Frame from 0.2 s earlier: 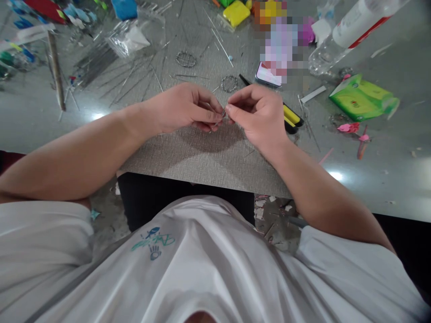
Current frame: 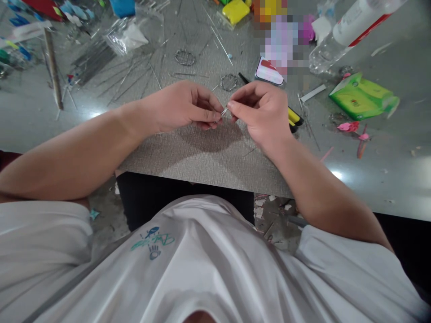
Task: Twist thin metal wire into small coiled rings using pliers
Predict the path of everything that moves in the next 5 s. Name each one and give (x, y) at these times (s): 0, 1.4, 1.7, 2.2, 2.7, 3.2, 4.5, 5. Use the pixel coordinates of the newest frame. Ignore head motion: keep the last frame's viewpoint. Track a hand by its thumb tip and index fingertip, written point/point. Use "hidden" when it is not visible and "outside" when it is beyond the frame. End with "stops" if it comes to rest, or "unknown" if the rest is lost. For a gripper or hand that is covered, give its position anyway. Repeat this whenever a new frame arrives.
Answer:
left hand: (226, 120)/(219, 116) (222, 123)/(218, 117) (221, 122)/(216, 120) (223, 122)/(218, 117) (227, 131)/(224, 119) (218, 126)/(221, 124) (222, 125)/(213, 128) (227, 118)/(214, 122)
right hand: (216, 101)/(230, 103) (221, 95)/(234, 100) (225, 88)/(238, 94) (219, 94)/(231, 100) (221, 89)/(236, 97) (226, 88)/(234, 97) (216, 106)/(227, 105) (211, 121)/(218, 95)

